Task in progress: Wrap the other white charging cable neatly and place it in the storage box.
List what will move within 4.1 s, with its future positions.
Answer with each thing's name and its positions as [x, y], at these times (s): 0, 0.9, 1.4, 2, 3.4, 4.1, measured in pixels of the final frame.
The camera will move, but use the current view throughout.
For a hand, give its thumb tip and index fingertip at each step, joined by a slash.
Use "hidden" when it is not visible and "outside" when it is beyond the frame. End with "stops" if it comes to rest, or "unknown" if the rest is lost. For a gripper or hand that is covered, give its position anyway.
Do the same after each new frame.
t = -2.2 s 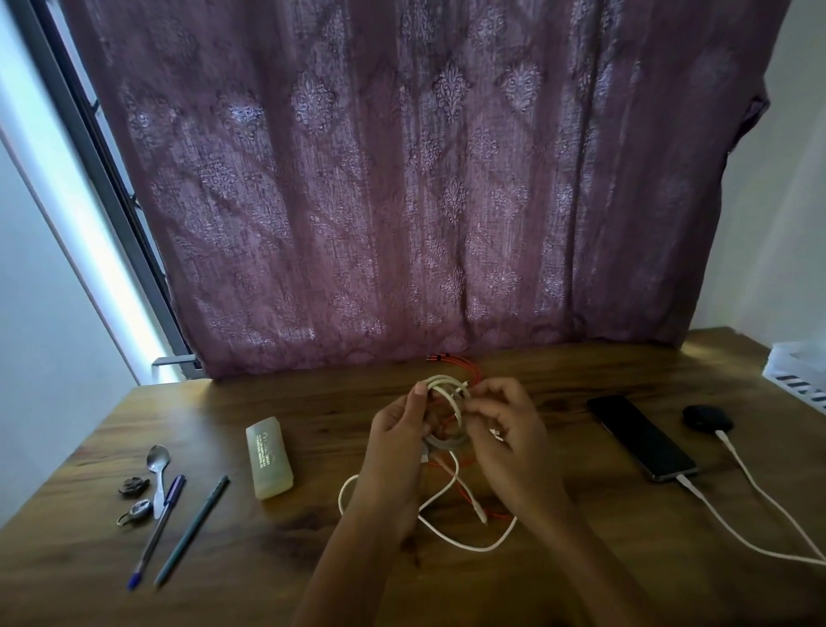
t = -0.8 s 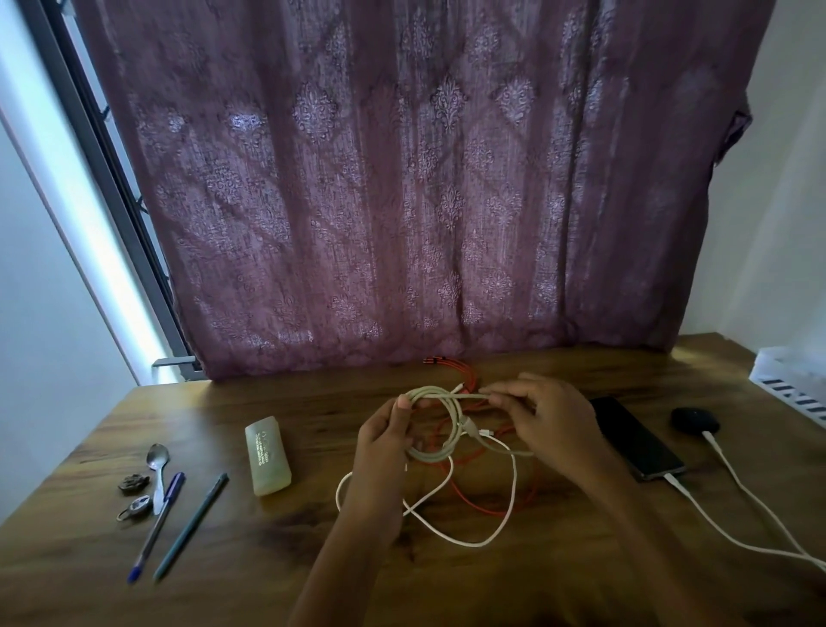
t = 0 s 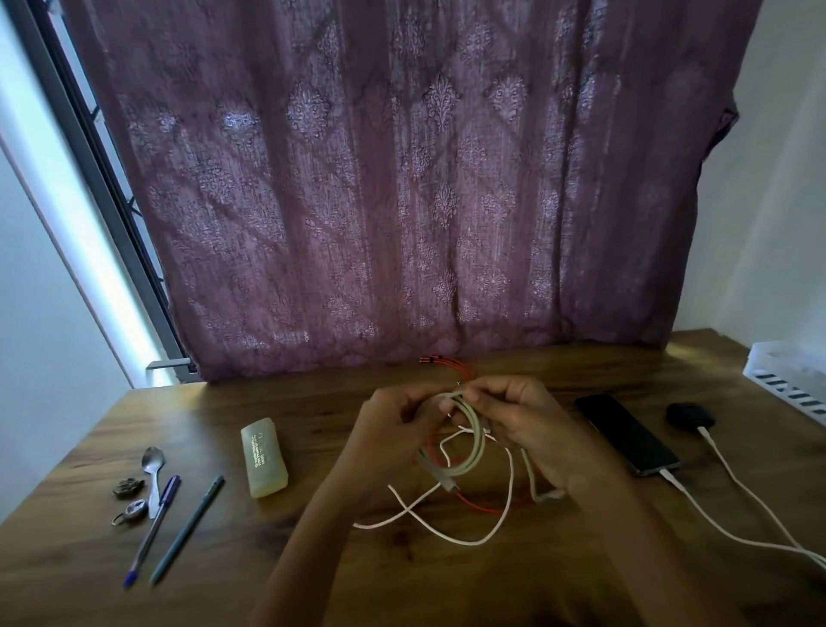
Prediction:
off-white charging cable: [460, 433] [448, 423] [453, 436] [452, 438] [441, 418] [462, 452]
left hand: [446, 401]/[464, 383] [425, 395]/[435, 385] [434, 404]/[447, 408] [428, 409]/[430, 391] [414, 406]/[422, 401] [450, 424]/[476, 387]
right hand: [461, 395]/[452, 399] [453, 420]/[447, 383] [452, 403]/[453, 399] [464, 397]/[466, 424] [451, 419]/[443, 426] [462, 425]/[440, 429]

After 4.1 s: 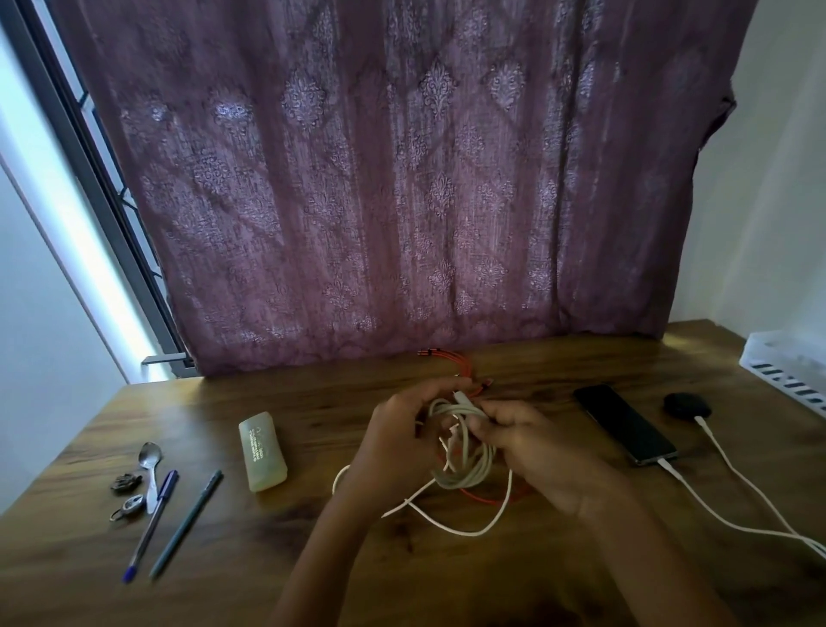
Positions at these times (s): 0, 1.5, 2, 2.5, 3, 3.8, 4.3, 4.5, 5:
off-white charging cable: [463, 443] [433, 436] [444, 423] [459, 442] [459, 441] [427, 424] [422, 419] [417, 419] [421, 425]
left hand: [451, 416]/[477, 379] [413, 414]/[413, 395] [418, 421]/[410, 407] [443, 421]/[462, 394] [440, 411]/[449, 400] [405, 412]/[420, 405] [410, 405]/[415, 396] [404, 405]/[408, 394] [406, 412]/[408, 398]
right hand: [463, 416]/[441, 421] [467, 401]/[462, 398] [449, 428]/[452, 392] [456, 418]/[457, 395] [456, 431]/[442, 409] [461, 401]/[459, 404] [457, 411]/[439, 412] [446, 423]/[439, 414] [445, 433]/[433, 433]

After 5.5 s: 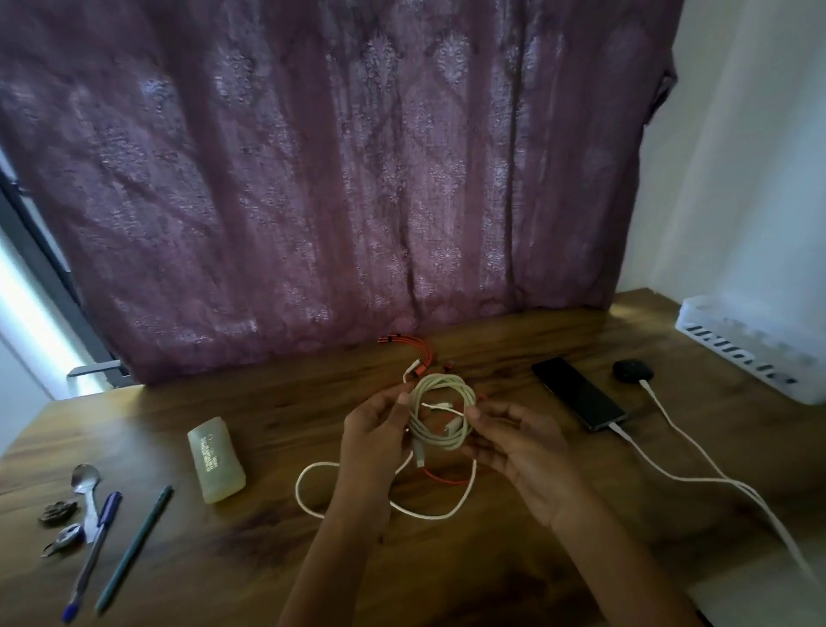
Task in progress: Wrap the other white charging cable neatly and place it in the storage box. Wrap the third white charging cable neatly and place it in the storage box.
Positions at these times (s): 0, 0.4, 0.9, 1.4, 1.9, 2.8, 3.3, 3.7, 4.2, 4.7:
off-white charging cable: [441, 411] [589, 360] [812, 296] [808, 314] [784, 332] [794, 314] hidden hidden hidden hidden
white charging cable: [407, 512] [407, 512] [407, 512] [407, 512] [407, 512] [407, 512] [407, 512] [407, 512] [411, 466] [484, 437]
left hand: [414, 394]/[432, 385] [552, 373]/[565, 357] [759, 326]/[755, 314] [749, 328]/[748, 326] [745, 343]/[739, 355] [658, 347]/[631, 352] [432, 458]/[415, 447] [401, 502]/[392, 480] [384, 466]/[391, 425] [396, 386]/[396, 379]
right hand: [472, 414]/[470, 411] [605, 379]/[604, 374] [811, 320]/[814, 315] [808, 335]/[801, 335] [782, 354]/[775, 358] [696, 321]/[692, 326] [472, 421]/[467, 414] [421, 463]/[417, 446] [411, 448]/[414, 445] [467, 379]/[455, 370]

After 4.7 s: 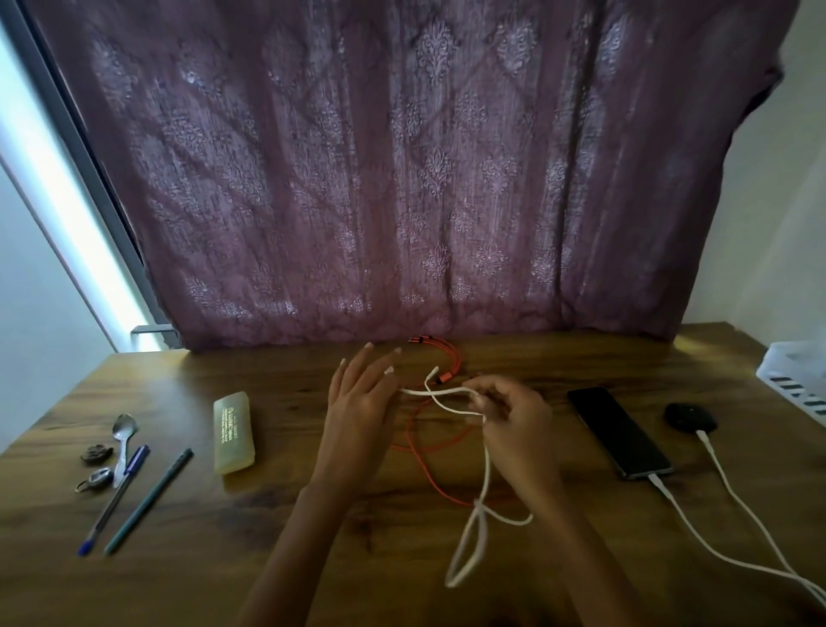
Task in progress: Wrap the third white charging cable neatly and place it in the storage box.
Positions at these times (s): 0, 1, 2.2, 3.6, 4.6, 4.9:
white charging cable: [484, 465] [419, 420] [463, 413] [455, 397] [428, 355] [402, 339]
left hand: [398, 393]/[401, 385] [387, 362]/[390, 336] [422, 378]/[446, 400] [453, 386]/[459, 392] [428, 339]/[441, 332] [399, 344]/[410, 315]
right hand: [477, 397]/[461, 387] [417, 444]/[409, 410] [469, 379]/[433, 366] [488, 372]/[471, 368] [425, 419]/[416, 411] [423, 413]/[404, 420]

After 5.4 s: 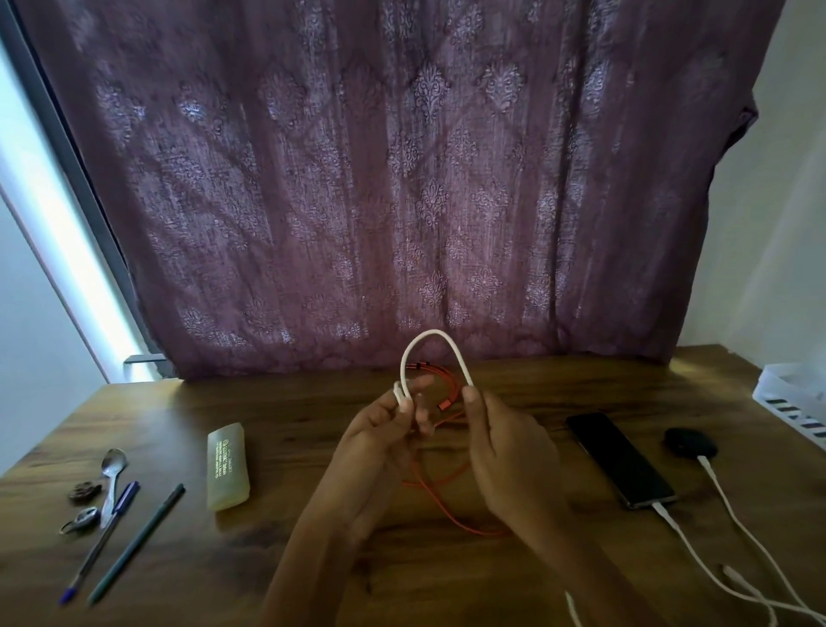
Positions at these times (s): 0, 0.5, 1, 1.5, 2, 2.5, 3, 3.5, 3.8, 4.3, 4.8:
white charging cable: [416, 365] [400, 395] [403, 406] [451, 430] [430, 415] [443, 429] [446, 444] [446, 436] [441, 447] [432, 443] [445, 454]
left hand: [412, 400]/[438, 381] [380, 374]/[404, 368] [422, 406]/[430, 409] [416, 388]/[454, 428] [397, 379]/[428, 408] [417, 406]/[455, 417] [437, 417]/[454, 426] [436, 419]/[455, 425] [435, 430]/[450, 434] [412, 419]/[427, 423] [428, 433]/[444, 439]
right hand: [464, 385]/[454, 408] [423, 435]/[429, 475] [419, 469]/[423, 468] [462, 374]/[444, 375] [454, 410]/[440, 427] [460, 416]/[460, 438] [454, 409]/[453, 425] [459, 415]/[442, 410] [439, 431]/[454, 445] [450, 437]/[444, 426] [490, 383]/[489, 410]

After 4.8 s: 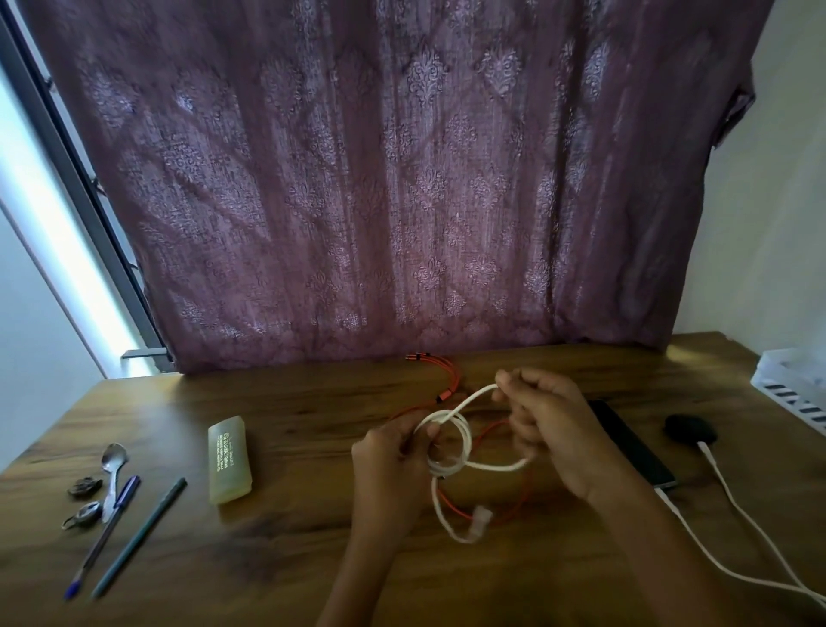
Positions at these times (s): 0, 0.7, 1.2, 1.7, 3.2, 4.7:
white charging cable: [449, 443] [442, 423] [420, 417] [433, 408] [479, 450] [498, 455]
left hand: [432, 423]/[447, 429] [416, 408]/[431, 407] [391, 403]/[404, 400] [410, 396]/[421, 402] [465, 423]/[470, 416] [474, 434]/[506, 410]
right hand: [494, 372]/[493, 399] [485, 435]/[475, 437] [552, 398]/[539, 389] [444, 437]/[460, 447] [470, 415]/[447, 388] [493, 417]/[467, 437]

